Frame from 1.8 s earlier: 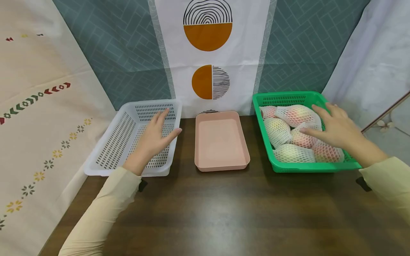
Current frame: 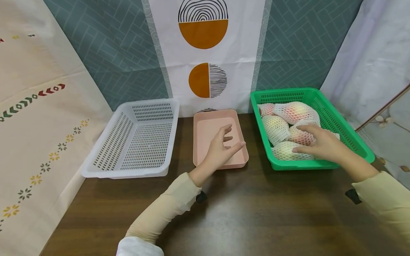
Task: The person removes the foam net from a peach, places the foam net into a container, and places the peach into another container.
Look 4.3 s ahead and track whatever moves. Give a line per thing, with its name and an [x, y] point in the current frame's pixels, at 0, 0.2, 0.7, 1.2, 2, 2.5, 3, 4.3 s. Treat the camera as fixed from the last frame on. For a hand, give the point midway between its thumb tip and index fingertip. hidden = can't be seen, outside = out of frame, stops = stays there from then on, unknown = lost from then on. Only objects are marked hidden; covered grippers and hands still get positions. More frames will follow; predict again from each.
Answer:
left hand: [236, 133] [243, 138] [259, 144] [267, 147] stops
right hand: [294, 139] [290, 141] [285, 148] [284, 149] [281, 150] [281, 151] [282, 151] [284, 147]

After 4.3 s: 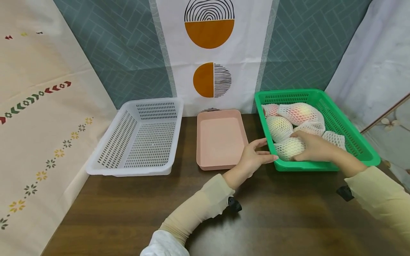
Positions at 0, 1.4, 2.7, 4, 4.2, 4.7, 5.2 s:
pale yellow peach: [292, 149] [296, 137] [272, 142] [253, 159] [249, 165] [243, 180] [241, 191]
white foam net: [291, 149] [296, 137] [273, 143] [254, 160] [250, 166] [244, 181] [241, 192]
left hand: [271, 148] [266, 142] [261, 140] [239, 158] [235, 164] [230, 179] [229, 191]
right hand: [288, 148] [293, 131] [269, 136] [256, 158] [252, 164] [245, 179] [242, 190]

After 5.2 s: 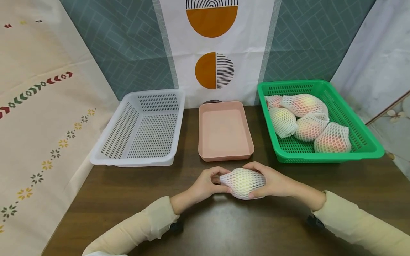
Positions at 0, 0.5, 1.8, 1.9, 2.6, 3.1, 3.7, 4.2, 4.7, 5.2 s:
pale yellow peach: [242, 183] [243, 187] [240, 199] stops
white foam net: [243, 183] [244, 188] [242, 200] [241, 200] [241, 199] stops
left hand: [230, 182] [231, 187] [226, 191] [225, 190] [219, 185] [219, 189] [223, 186] [227, 186] [231, 188] [232, 189]
right hand: [244, 182] [245, 185] [248, 189] [247, 191] [248, 199] stops

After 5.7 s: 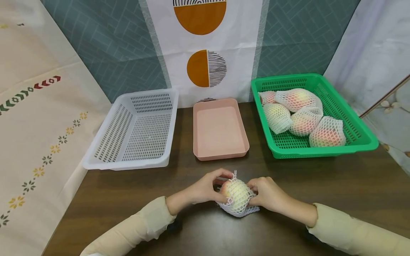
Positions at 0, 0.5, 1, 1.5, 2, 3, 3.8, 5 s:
pale yellow peach: [235, 195] [234, 194] [231, 192] [227, 188] [222, 182] [200, 158] [171, 135] [142, 132]
white foam net: [238, 197] [238, 197] [237, 195] [236, 191] [234, 185] [225, 162] [216, 142] [213, 133]
left hand: [230, 189] [229, 188] [227, 187] [222, 184] [219, 178] [196, 157] [165, 133] [136, 126]
right hand: [245, 198] [245, 197] [244, 195] [246, 194] [249, 189] [243, 164] [231, 143] [225, 131]

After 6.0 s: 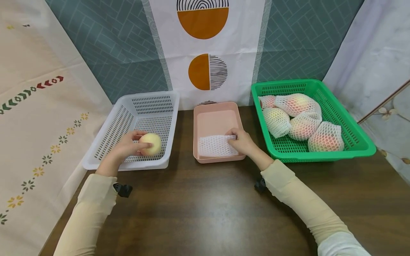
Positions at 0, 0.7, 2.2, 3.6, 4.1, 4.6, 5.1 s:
pale yellow peach: [150, 144] [154, 151] stops
left hand: [147, 139] [153, 147] [150, 127] [217, 122] [238, 126] [256, 130] [265, 137]
right hand: [225, 138] [224, 144] [228, 140] [306, 115] [325, 117] [333, 123] [332, 138]

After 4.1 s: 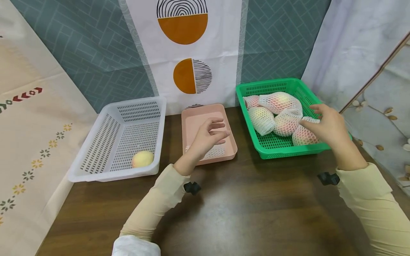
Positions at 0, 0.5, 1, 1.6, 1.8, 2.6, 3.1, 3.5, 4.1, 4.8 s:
left hand: [225, 126] [242, 129] [252, 135] stops
right hand: [304, 113] [313, 118] [313, 132] unknown

